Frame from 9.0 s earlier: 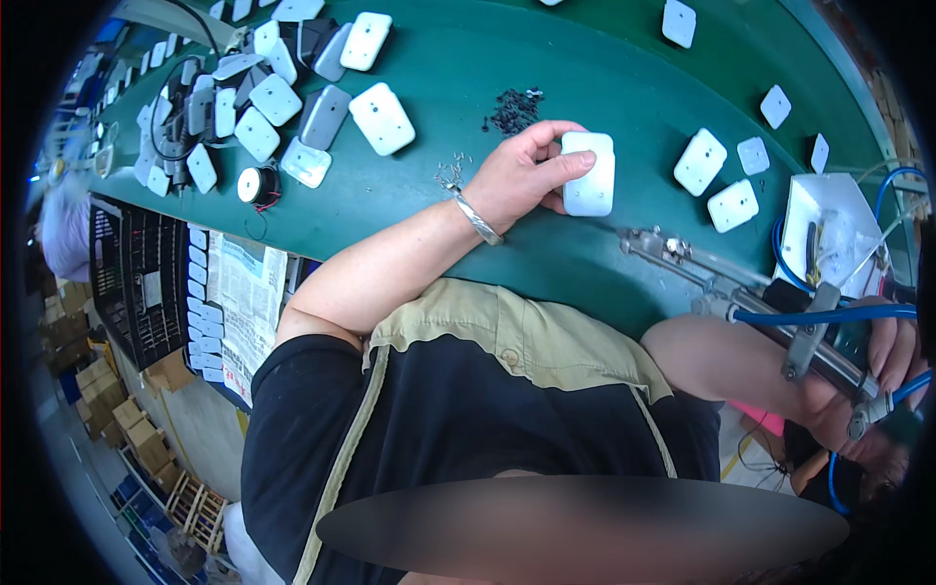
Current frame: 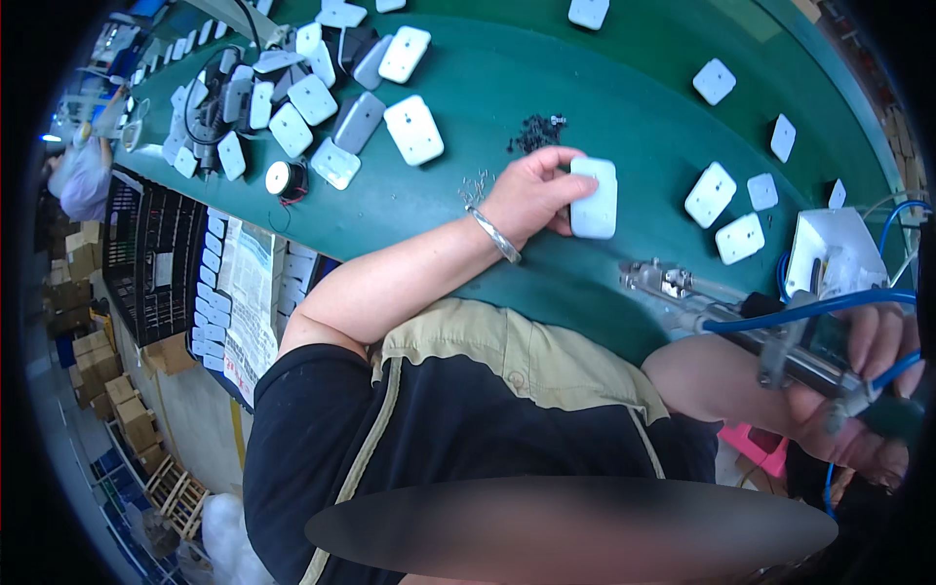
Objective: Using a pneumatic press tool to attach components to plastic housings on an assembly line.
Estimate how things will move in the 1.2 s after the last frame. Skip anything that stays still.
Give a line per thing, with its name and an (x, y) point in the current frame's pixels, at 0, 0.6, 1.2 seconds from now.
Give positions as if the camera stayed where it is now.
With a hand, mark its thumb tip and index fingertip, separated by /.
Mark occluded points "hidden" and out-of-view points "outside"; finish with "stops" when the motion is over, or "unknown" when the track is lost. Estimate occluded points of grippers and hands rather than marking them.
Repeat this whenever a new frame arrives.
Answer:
pneumatic screwdriver with blue hoses: (782, 348) (807, 285) (816, 289)
white plastic housing: (592, 197) (496, 8) outside
white plastic housing: (588, 10) (588, 10) (617, 17)
left hand: (596, 181)/(595, 165) outside (612, 13)/outside

